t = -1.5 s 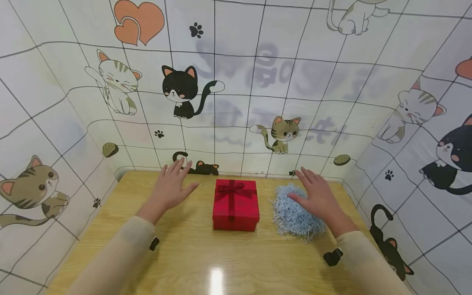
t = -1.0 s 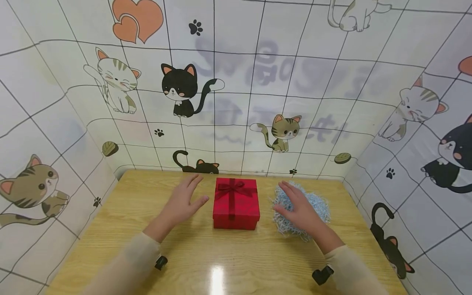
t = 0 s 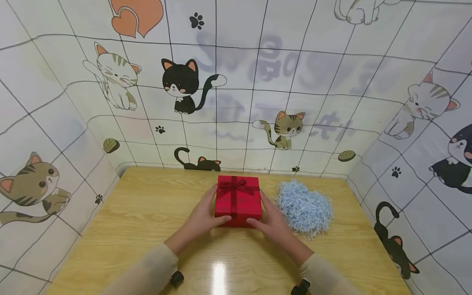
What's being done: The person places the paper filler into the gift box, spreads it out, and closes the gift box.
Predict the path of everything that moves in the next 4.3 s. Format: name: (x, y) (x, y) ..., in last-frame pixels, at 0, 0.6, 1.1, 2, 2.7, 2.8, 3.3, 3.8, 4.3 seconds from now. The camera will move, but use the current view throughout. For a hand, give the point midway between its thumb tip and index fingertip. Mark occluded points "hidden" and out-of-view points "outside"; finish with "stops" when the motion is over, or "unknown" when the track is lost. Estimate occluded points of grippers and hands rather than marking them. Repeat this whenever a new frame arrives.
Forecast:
red gift box lid with ribbon bow: (238, 196) (239, 196) (238, 194) (239, 193) (239, 192) (239, 191) (239, 190) (240, 186) (243, 185)
left hand: (228, 200) (228, 200) (228, 198) (228, 196) (229, 194) (229, 194) (228, 191) stops
right hand: (255, 204) (256, 203) (255, 201) (256, 199) (255, 198) (255, 198) (255, 195) (257, 192) (261, 190)

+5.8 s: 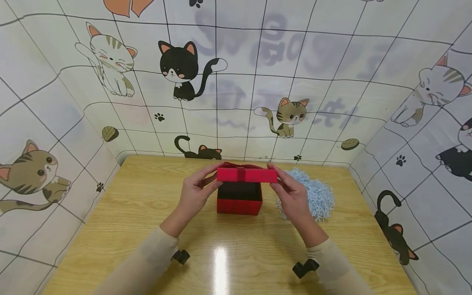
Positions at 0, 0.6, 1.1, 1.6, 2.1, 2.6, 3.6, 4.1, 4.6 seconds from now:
red gift box lid with ribbon bow: (246, 173) (245, 174) (246, 179) (249, 180) (245, 178) (240, 178) (212, 174) (191, 176) (172, 178)
left hand: (224, 174) (222, 172) (223, 169) (227, 174) (222, 172) (222, 180) (194, 179) (172, 183) (153, 183)
right hand: (274, 175) (273, 178) (276, 171) (279, 170) (271, 176) (261, 183) (232, 180) (212, 181) (193, 182)

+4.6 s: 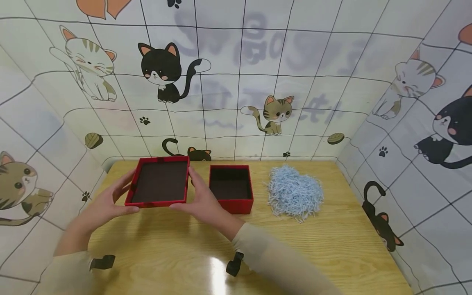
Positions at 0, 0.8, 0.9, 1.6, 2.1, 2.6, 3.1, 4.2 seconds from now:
red gift box lid with ribbon bow: (159, 182) (157, 189) (158, 189) (163, 197) stops
left hand: (141, 188) (141, 194) (142, 195) (148, 203) (149, 204) (150, 192) (173, 181) (218, 186)
right hand: (182, 185) (177, 192) (177, 193) (181, 201) (181, 201) (175, 201) (201, 195) (259, 189)

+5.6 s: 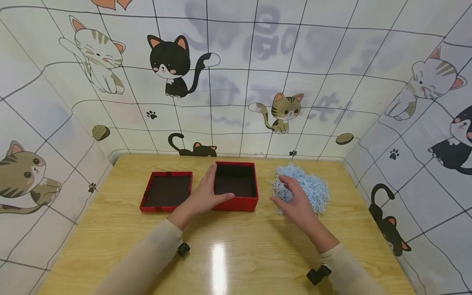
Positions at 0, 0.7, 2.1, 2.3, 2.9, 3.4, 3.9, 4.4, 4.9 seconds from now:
light blue shredded paper filler: (304, 188) (297, 191) (297, 184) (294, 179) (283, 172) (255, 175) (234, 176) (226, 177) (226, 177)
right hand: (278, 187) (300, 186) (305, 182) (305, 178) (293, 172) (266, 171) (241, 172) (231, 177) (228, 178)

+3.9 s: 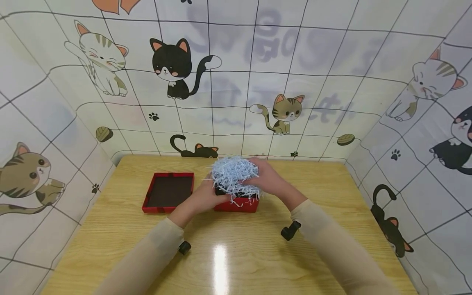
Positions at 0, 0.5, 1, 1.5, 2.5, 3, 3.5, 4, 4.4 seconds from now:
light blue shredded paper filler: (235, 176) (227, 178) (226, 178) (233, 179) stops
right hand: (243, 173) (232, 178) (229, 179) (235, 170) (230, 175) (241, 197) (239, 201) (241, 191) (237, 178)

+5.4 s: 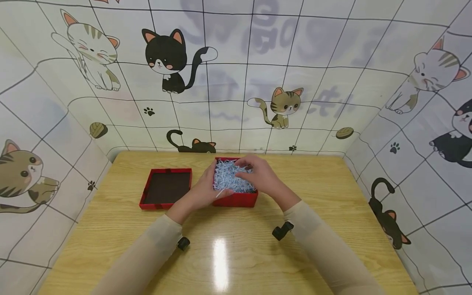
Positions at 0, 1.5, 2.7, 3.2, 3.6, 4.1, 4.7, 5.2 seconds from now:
right hand: (238, 170) (235, 176) (222, 189) (223, 187) (234, 172) (232, 169) (221, 186) (222, 182)

